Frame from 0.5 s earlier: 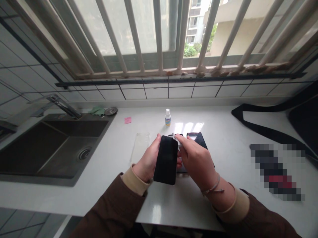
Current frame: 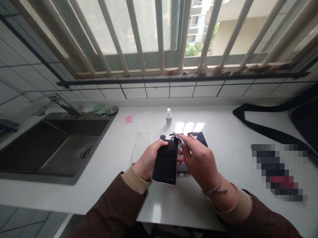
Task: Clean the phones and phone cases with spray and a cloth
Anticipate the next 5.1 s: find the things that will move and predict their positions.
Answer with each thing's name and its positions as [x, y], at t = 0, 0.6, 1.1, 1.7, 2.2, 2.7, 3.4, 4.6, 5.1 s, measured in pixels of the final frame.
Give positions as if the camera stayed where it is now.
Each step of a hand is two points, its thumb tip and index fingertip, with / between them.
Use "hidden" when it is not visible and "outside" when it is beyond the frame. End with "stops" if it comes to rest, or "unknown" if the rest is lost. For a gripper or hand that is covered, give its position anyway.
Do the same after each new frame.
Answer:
pink-edged smartphone: [165, 160] [165, 158] [160, 152] [164, 151] [168, 167] [163, 155] [159, 149] [151, 143] [158, 149]
grey cleaning cloth: [177, 138] [169, 144] [160, 167] [159, 162] [169, 143] [160, 161] [158, 161] [159, 163] [162, 149]
left hand: [168, 144]/[180, 151] [162, 134]/[177, 138] [153, 133]/[169, 136] [154, 133]/[173, 137] [163, 135]/[182, 139] [154, 132]/[174, 139] [150, 132]/[167, 135] [137, 128]/[153, 128] [151, 129]/[166, 133]
right hand: [185, 144]/[177, 136] [179, 149]/[167, 144] [167, 174]/[156, 173] [168, 167]/[154, 163] [177, 151]/[166, 142] [168, 165]/[155, 162] [168, 166]/[155, 163] [167, 171]/[154, 167] [171, 157]/[160, 150]

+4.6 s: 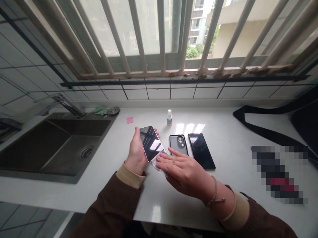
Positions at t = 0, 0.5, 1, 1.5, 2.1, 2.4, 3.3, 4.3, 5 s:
pink-edged smartphone: [152, 143] [160, 149] [144, 141] [135, 144] [140, 147] [143, 147] [147, 140] stops
grey cleaning cloth: [160, 163] [163, 149] [163, 174] [164, 169] [164, 170] [164, 169] [165, 170] [167, 181] [185, 138]
black-rimmed translucent phone case: [179, 147] [179, 147] [179, 147] [179, 147] [179, 147] [179, 147] [179, 147] [177, 148] [173, 138]
left hand: [139, 128]/[154, 129] [152, 129]/[167, 134] [135, 125]/[148, 128] [134, 127]/[140, 133] [142, 132]/[139, 135] [149, 139]/[137, 142] [152, 146]/[142, 143] [167, 142]/[167, 142] [165, 133]/[166, 134]
right hand: [168, 171]/[155, 167] [172, 157]/[161, 151] [169, 173]/[159, 169] [171, 171]/[161, 166] [171, 170]/[162, 167] [171, 170]/[162, 167] [171, 170]/[164, 168] [173, 181]/[166, 181] [188, 134]/[183, 132]

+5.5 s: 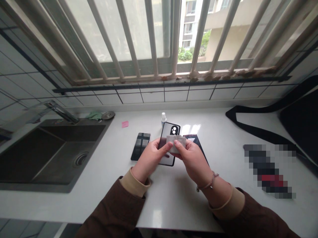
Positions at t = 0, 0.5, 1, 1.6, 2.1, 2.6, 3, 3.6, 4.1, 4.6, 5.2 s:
grey cleaning cloth: [175, 143] [175, 143] [175, 144] [174, 144] [171, 143] [168, 143] [180, 134] [180, 131] [172, 137] [159, 158] [186, 129]
black-rimmed translucent phone case: [169, 144] [169, 145] [169, 145] [169, 144] [164, 145] [163, 146] [165, 145] [170, 152] [170, 155] [163, 142] [167, 149]
left hand: [173, 144]/[173, 142] [172, 142]/[173, 142] [171, 142]/[173, 143] [170, 141]/[172, 141] [166, 140]/[167, 142] [165, 141]/[167, 142] [166, 143]/[168, 136] [170, 144]/[175, 138] [168, 140]/[182, 148] [157, 134]/[172, 139] [162, 137]/[177, 144]
right hand: [174, 140]/[170, 141] [174, 141]/[170, 140] [173, 142]/[170, 140] [174, 141]/[169, 141] [180, 141]/[175, 132] [175, 146]/[172, 147] [184, 131]/[182, 135] [182, 138]/[179, 132] [177, 145]/[170, 139] [165, 163]/[160, 163] [189, 133]/[184, 130]

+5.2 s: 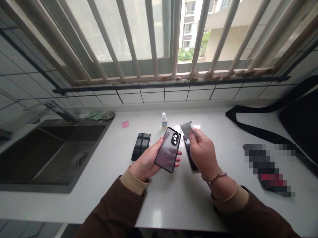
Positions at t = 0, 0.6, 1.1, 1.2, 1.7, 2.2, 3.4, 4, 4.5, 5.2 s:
grey cleaning cloth: [187, 129] [160, 157] [173, 138] [172, 139] [164, 152] [166, 152] [185, 130] [178, 133] [176, 138] [156, 165]
black-rimmed translucent phone case: [168, 149] [161, 141] [168, 149] [167, 148] [161, 140] [161, 140] [173, 156] [168, 155] [163, 151] [157, 148]
left hand: [163, 137]/[178, 144] [155, 134]/[168, 136] [164, 137]/[177, 141] [164, 137]/[176, 140] [157, 133]/[162, 132] [158, 133]/[162, 131] [177, 150]/[173, 135] [173, 144]/[178, 147] [166, 138]/[175, 138] [151, 132]/[165, 136]
right hand: [190, 132]/[185, 130] [168, 158]/[161, 159] [182, 143]/[172, 137] [181, 146]/[170, 140] [175, 156]/[163, 155] [170, 151]/[166, 154] [186, 132]/[182, 133] [183, 136]/[178, 134] [178, 141]/[171, 135] [167, 164]/[158, 165]

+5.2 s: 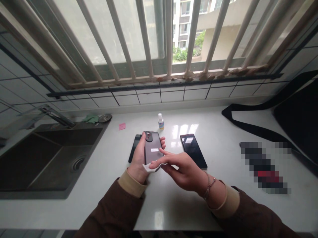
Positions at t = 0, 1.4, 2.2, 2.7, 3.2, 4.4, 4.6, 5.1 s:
grey cleaning cloth: [151, 167] [164, 151] [155, 156] [175, 141] [177, 139] [187, 133] [186, 133] [185, 134]
black-rimmed translucent phone case: [154, 149] [146, 145] [151, 149] [151, 148] [162, 144] [157, 150] stops
black smartphone: [193, 150] [193, 150] [193, 150] [193, 150] [193, 150] [193, 150] [190, 157] [185, 156]
left hand: [147, 133]/[162, 137] [136, 132]/[148, 127] [143, 132]/[156, 131] [151, 130]/[153, 128] [168, 138]/[162, 137] [185, 148]/[180, 149] [184, 148]/[180, 147] [183, 144]/[180, 143]
right hand: [162, 166]/[153, 167] [171, 149]/[162, 148] [164, 158]/[155, 157] [180, 142]/[174, 141] [182, 138]/[177, 135] [191, 130]/[188, 133] [189, 131]/[186, 133] [187, 132]/[185, 135]

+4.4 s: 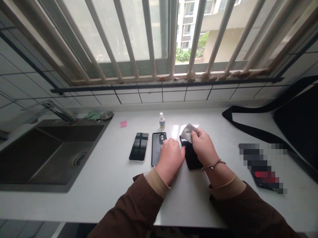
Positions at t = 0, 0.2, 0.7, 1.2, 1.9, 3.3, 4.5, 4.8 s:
grey cleaning cloth: [188, 132] [187, 132] [185, 133] [181, 134] [178, 130] hidden [177, 132] [161, 156]
black smartphone: [191, 155] [190, 155] [186, 153] [180, 153] [179, 154] [172, 149] [168, 147] [158, 141]
left hand: [184, 147]/[180, 149] [183, 148]/[180, 146] [183, 144]/[180, 143] [171, 135]/[186, 134] [172, 139]/[188, 144] [166, 135]/[182, 143] [162, 132]/[175, 134] [150, 132]/[165, 132]
right hand: [191, 130]/[188, 132] [190, 131]/[186, 132] [187, 132]/[185, 134] [184, 130]/[181, 131] [185, 133]/[178, 128] unknown

